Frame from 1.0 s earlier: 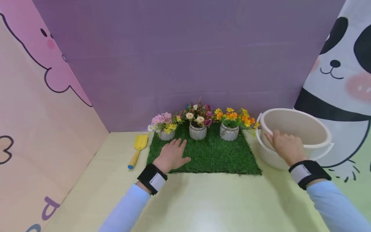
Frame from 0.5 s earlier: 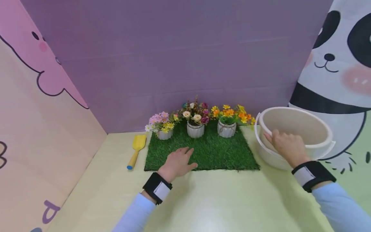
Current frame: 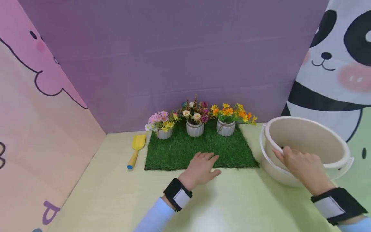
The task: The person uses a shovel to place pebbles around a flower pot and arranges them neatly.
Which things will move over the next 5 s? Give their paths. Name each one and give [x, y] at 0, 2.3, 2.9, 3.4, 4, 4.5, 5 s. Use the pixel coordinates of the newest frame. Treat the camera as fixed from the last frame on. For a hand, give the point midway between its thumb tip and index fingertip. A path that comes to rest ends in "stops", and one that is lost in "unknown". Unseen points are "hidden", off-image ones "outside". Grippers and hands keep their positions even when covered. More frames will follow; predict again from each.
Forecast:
white plastic bucket: [305, 151] [282, 171] [246, 179] [222, 183] [174, 187] [146, 188] [138, 190]
left hand: [221, 163] [251, 174] [218, 160] [190, 154] [138, 163] [110, 170] [105, 171]
right hand: [286, 158] [299, 149] [266, 155] [247, 160] [202, 162] [175, 160] [167, 160]

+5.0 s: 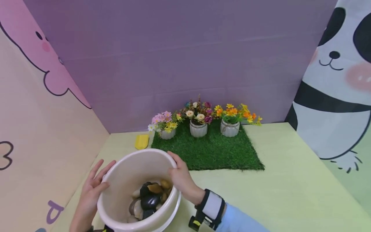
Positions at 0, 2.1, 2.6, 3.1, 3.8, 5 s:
white plastic bucket: [140, 191] [138, 178] [138, 178] [138, 178] [138, 178] [143, 192]
yellow toy shovel: [141, 143] [139, 147] [127, 128] [149, 109] [183, 116] [176, 141]
left hand: [108, 171] [137, 152] [123, 131] [141, 110] [173, 119] [137, 164]

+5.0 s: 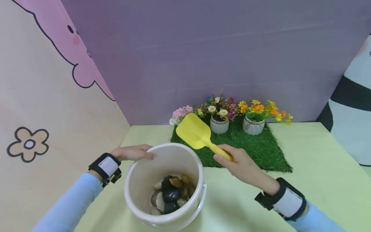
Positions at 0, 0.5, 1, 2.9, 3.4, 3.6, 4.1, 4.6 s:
white plastic bucket: [165, 186] [166, 185] [166, 186] [170, 187] [176, 187] [177, 188] stops
yellow toy shovel: [203, 139] [199, 143] [189, 155] hidden hidden hidden [192, 176] [186, 176]
left hand: [160, 158] [159, 157] [159, 158] [161, 156] [166, 156] stops
right hand: [214, 154] [211, 157] [208, 161] unknown

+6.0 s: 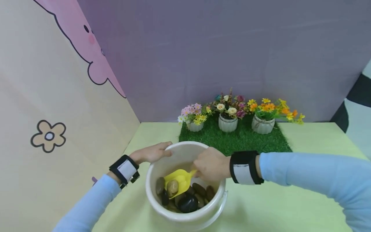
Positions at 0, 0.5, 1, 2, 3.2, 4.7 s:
yellow toy shovel: [184, 179] [182, 181] [186, 176] [199, 161] [223, 144] [274, 134]
round tan pebble: [173, 187] [175, 187] [177, 180] [192, 162] [214, 144] [266, 132]
right hand: [195, 176] [195, 180] [197, 176] [212, 161] [238, 146] [296, 143]

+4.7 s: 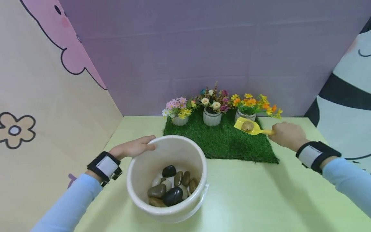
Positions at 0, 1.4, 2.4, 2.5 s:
yellow toy shovel: [254, 129] [267, 137] [273, 135] [273, 133]
round tan pebble: [248, 126] [253, 136] [249, 133] [249, 133]
right hand: [274, 137] [285, 141] [293, 140] [292, 138]

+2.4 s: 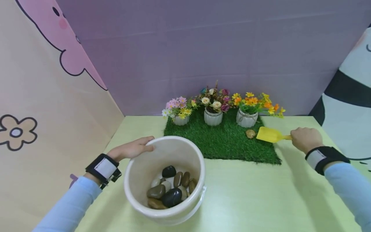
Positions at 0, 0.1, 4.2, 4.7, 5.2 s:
yellow toy shovel: [276, 135] [275, 133] hidden [174, 175] [171, 182]

